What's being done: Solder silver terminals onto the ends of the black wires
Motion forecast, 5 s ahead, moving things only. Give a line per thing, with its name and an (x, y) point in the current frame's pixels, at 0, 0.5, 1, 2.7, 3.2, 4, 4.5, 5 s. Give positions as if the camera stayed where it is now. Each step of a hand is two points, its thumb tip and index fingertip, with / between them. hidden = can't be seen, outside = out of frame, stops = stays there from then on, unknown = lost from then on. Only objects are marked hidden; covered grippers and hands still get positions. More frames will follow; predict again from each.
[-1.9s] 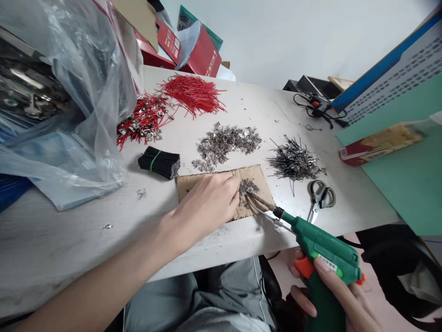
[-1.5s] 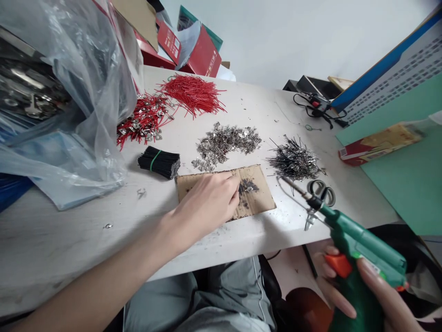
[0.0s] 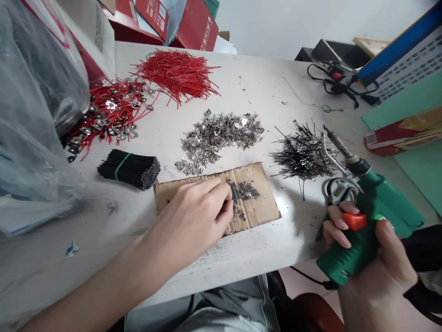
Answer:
green soldering gun: (376, 212) (375, 213) (376, 212) hidden (388, 60) (348, 71) (359, 67) (363, 65)
small silver terminal: hidden hidden hidden hidden (200, 156) (199, 149) (248, 187) (252, 192)
left hand: (226, 199)/(227, 208) (226, 199)/(227, 207) (228, 199)/(226, 208) (161, 174)/(153, 158) (193, 158)/(204, 160) (193, 154)/(204, 150) (244, 186)/(256, 173) (250, 192)/(262, 178)

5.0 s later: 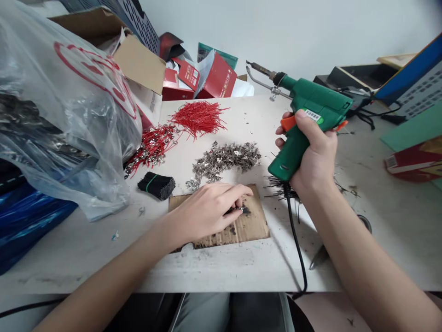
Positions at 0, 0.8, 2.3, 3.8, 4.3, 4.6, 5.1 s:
green soldering gun: (309, 114) (315, 113) (292, 127) hidden hidden hidden (290, 127)
left hand: (240, 210)/(250, 198) (239, 207)/(253, 201) (167, 187)/(160, 187) (162, 176)/(162, 182) (160, 185)/(161, 190) (160, 185)/(160, 192) (161, 183)/(161, 188)
right hand: (300, 111)/(296, 114) (302, 110)/(301, 114) (282, 122)/(286, 124) unknown

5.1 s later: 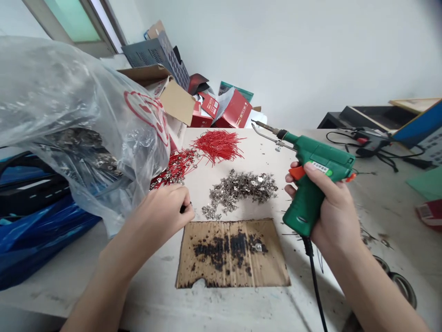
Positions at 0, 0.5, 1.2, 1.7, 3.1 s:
green soldering gun: (316, 171) (296, 181) (274, 192) (277, 192) (304, 179)
short black wire: hidden (202, 205) (240, 208) (245, 205) (247, 242)
left hand: (183, 206)/(182, 211) (205, 207)/(206, 213) (237, 219)/(246, 205) (233, 232)/(253, 203) (243, 243)/(245, 245)
right hand: (304, 162)/(303, 159) (284, 175)/(280, 169) (251, 205)/(252, 191) (248, 206)/(256, 190) (284, 180)/(288, 178)

